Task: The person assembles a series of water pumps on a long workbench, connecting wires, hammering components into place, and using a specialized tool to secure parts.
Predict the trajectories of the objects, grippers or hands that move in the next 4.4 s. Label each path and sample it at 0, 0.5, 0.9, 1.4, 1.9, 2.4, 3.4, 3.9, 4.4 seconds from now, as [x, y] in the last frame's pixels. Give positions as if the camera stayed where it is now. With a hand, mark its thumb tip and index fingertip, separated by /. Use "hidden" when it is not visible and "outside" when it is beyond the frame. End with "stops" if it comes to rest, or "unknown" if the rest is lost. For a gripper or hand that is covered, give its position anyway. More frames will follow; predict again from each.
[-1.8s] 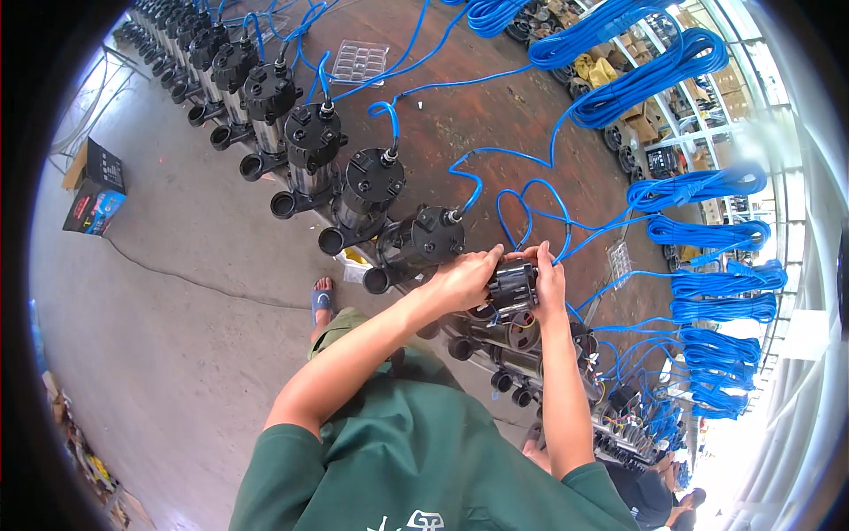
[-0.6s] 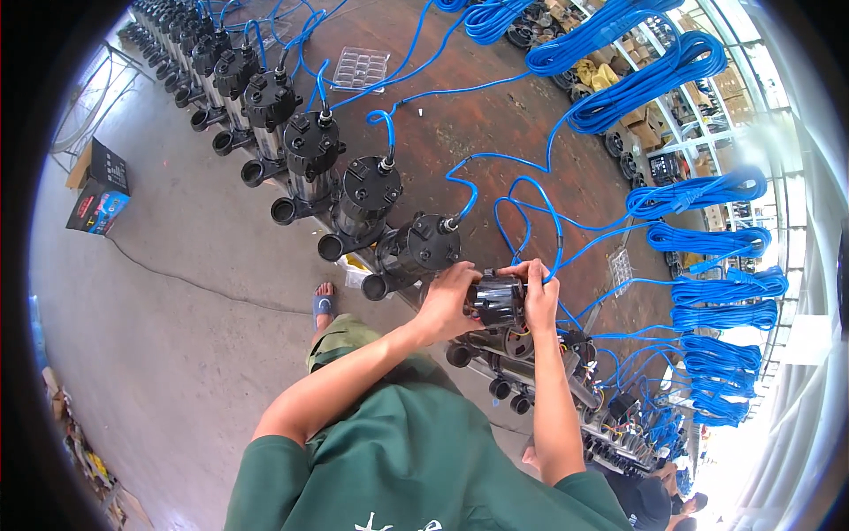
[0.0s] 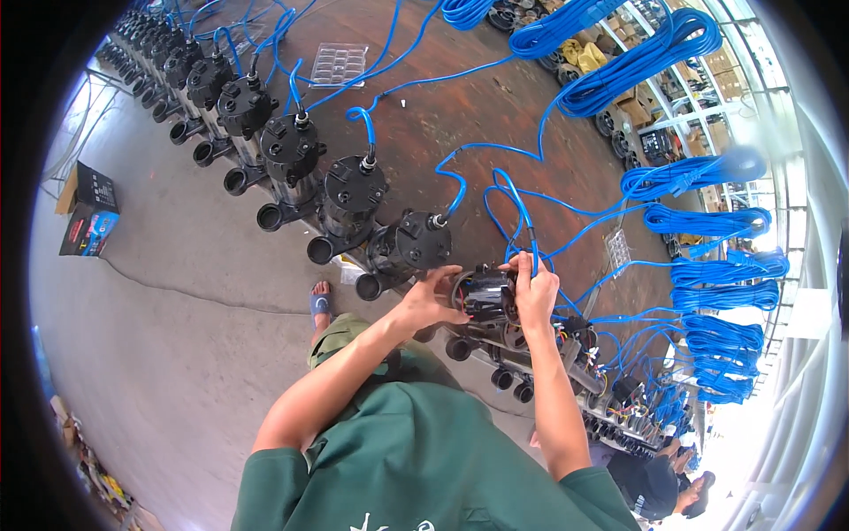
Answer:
black pump cap with blue cable: [488, 295] [477, 296] [463, 299] [469, 290] [471, 300] [465, 300] [476, 304] stops
steel hammer with dark handle: [573, 352] [573, 352] [573, 352] [573, 352] [554, 370] [553, 363] [485, 309] [532, 311] [497, 283]
left hand: [465, 321]/[463, 271] [459, 323]/[456, 264] [429, 317]/[440, 271] [482, 317]/[468, 260] [478, 325]/[472, 265] [469, 331]/[475, 266] [471, 332]/[479, 270] stops
right hand: [522, 252]/[513, 262] [506, 261]/[507, 262] [488, 262]/[494, 263] [469, 263]/[477, 255] [572, 387]/[587, 352] [564, 388]/[576, 368] [485, 333]/[493, 329] [522, 334]/[524, 335] [495, 314]/[502, 314]

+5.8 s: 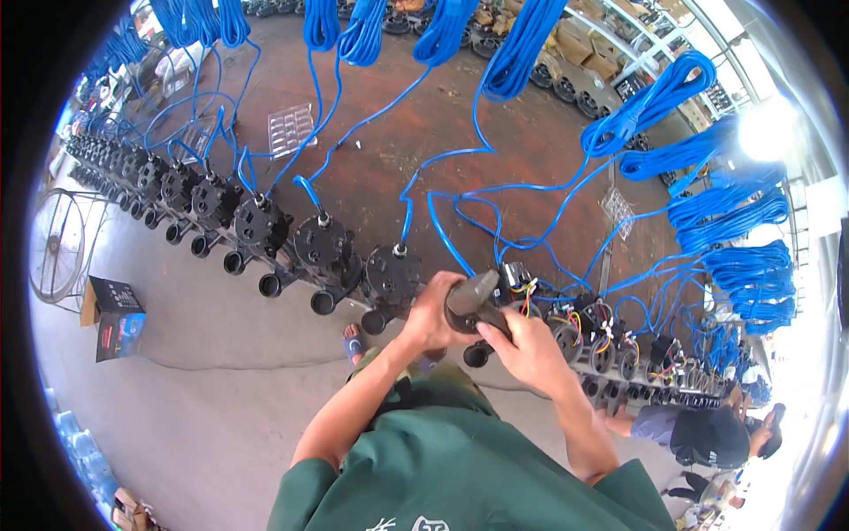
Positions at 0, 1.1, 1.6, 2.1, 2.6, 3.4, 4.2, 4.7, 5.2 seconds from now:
black pump cap with blue cable: [467, 307] [449, 307] [434, 328] [431, 332] [431, 328] [432, 332] [436, 326] [430, 327] [429, 329]
steel hammer with dark handle: [475, 297] [479, 308] [508, 381] [514, 374] [499, 384] [523, 364] [526, 350] [531, 364] [515, 361]
left hand: [476, 336]/[462, 280] [464, 334]/[447, 277] [442, 356]/[438, 341] [442, 360]/[446, 339] [438, 356]/[446, 330] [444, 356]/[447, 336] [434, 363]/[429, 337] [423, 367]/[418, 344] [436, 365]/[426, 351]
right hand: [483, 330]/[497, 329] [480, 346]/[491, 345] [491, 391]/[493, 389] [496, 389]/[495, 400] [485, 402]/[489, 416] [503, 381]/[504, 394] [507, 367]/[503, 383] [512, 385]/[514, 396] [500, 382]/[502, 394]

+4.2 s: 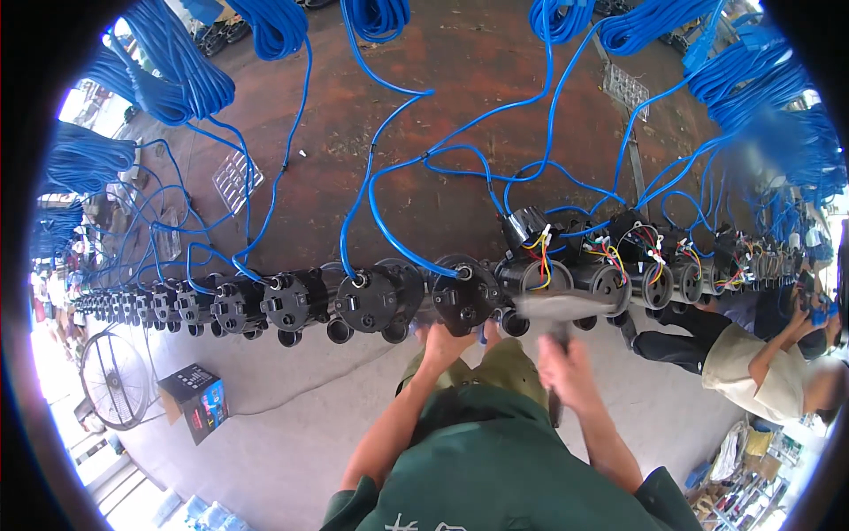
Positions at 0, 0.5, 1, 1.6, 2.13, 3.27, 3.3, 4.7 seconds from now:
black pump cap with blue cable: [466, 296] [463, 297] [460, 302] [464, 282] [479, 282] [465, 298] stops
black pump cap with blue cable: [525, 227] [525, 227] [525, 227] [525, 227] [525, 227] [533, 238] [524, 234] [589, 247]
steel hammer with dark handle: [560, 312] [570, 326] [551, 327] [567, 318] [503, 300] [649, 279] [649, 278] hidden
left hand: [475, 338]/[463, 310] [470, 342]/[456, 319] [480, 338]/[466, 325] [439, 352]/[424, 345] [498, 307]/[448, 258] [530, 228]/[511, 207] [522, 224]/[502, 203] [582, 274]/[563, 258]
right hand: [542, 340]/[542, 358] [553, 358]/[559, 369] [540, 358]/[546, 369] [557, 351]/[564, 364] [493, 353]/[513, 338] [669, 301]/[678, 284] [669, 298]/[679, 280] [593, 188]/[570, 204]

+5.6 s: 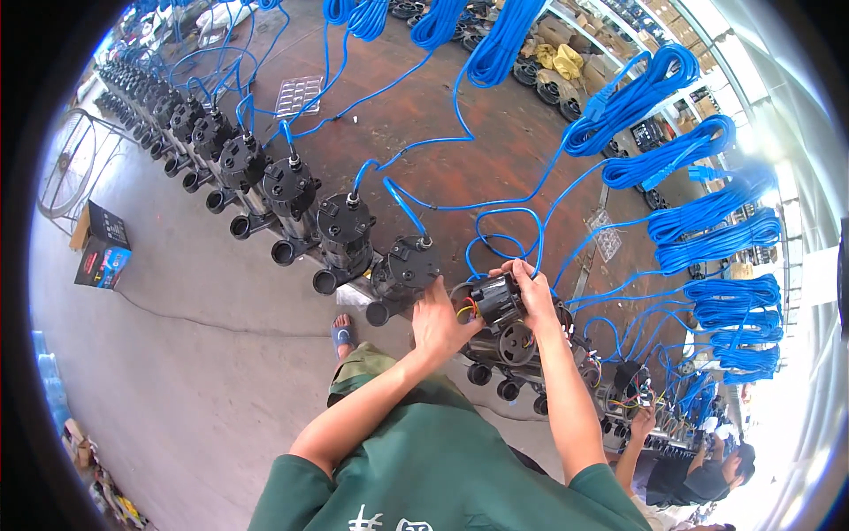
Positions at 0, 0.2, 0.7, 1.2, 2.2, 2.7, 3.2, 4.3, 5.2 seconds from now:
black pump cap with blue cable: [497, 299] [489, 299] [472, 304] [477, 303] [496, 296] [502, 292] [494, 297] [478, 301] [479, 299]
steel hammer with dark handle: hidden hidden hidden [571, 363] [571, 363] [571, 363] [565, 372] [491, 299] [498, 297]
left hand: [472, 318]/[441, 271] [470, 315]/[445, 264] [444, 340]/[430, 304] [428, 359]/[410, 352] [444, 337]/[433, 293] [476, 322]/[467, 280] [465, 342]/[468, 282] [468, 344]/[469, 279] [475, 338]/[472, 279]
right hand: [515, 259]/[502, 267] [509, 256]/[498, 264] [490, 262]/[483, 269] [464, 273]/[464, 277] [459, 287]/[459, 279] [589, 342]/[589, 331] [566, 393]/[577, 386] [487, 329]/[495, 322] [493, 325]/[498, 320]

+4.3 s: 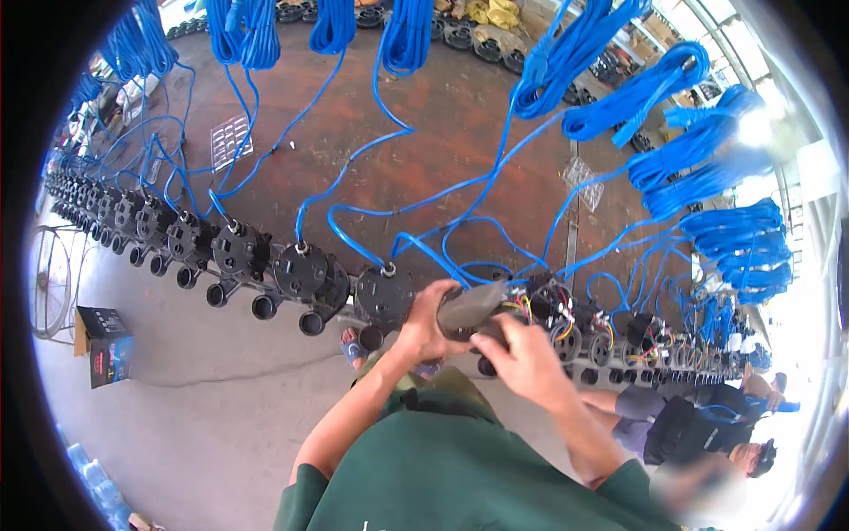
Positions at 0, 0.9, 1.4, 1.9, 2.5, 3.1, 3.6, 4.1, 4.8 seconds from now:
black pump cap with blue cable: [463, 313] [463, 312] [469, 314] [479, 311] [443, 326] [463, 311] stops
black pump cap with blue cable: [506, 290] [506, 290] [506, 290] [506, 290] [506, 290] [506, 290] [485, 280] [475, 268] [509, 275]
steel hammer with dark handle: [475, 309] [482, 306] [513, 316] [474, 337] [518, 382] [587, 353] [597, 353] [597, 352] hidden
left hand: [468, 347]/[451, 282] [473, 341]/[455, 281] [469, 347]/[454, 285] [460, 342]/[444, 276] [436, 370]/[427, 349] [445, 379]/[425, 371] [494, 272]/[484, 260] [481, 261]/[453, 230] [508, 258]/[500, 254]
right hand: [479, 340]/[487, 328] [484, 337]/[489, 326] [504, 345]/[509, 339] [476, 360]/[483, 355] [508, 397]/[511, 399] [582, 373]/[595, 369] [585, 375]/[605, 365] [546, 281]/[544, 271] [604, 311]/[609, 303]

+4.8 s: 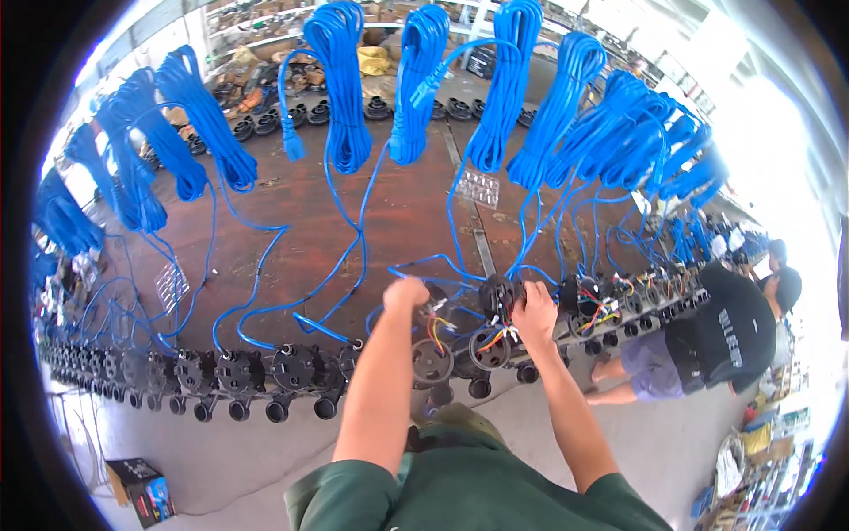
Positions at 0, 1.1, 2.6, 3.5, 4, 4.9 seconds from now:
black pump cap with blue cable: [430, 305] [444, 304] [440, 340] [444, 344] [431, 359] [429, 365]
left hand: [418, 292]/[413, 291] [431, 338]/[408, 313] [430, 366]/[400, 334] [448, 374]/[404, 348] [442, 395]/[399, 369] [443, 400]/[426, 387]
right hand: [522, 297]/[523, 287] [447, 276]/[432, 283] [437, 310]/[432, 314] [446, 316]/[437, 315] [426, 339]/[415, 333] [421, 355]/[410, 341]

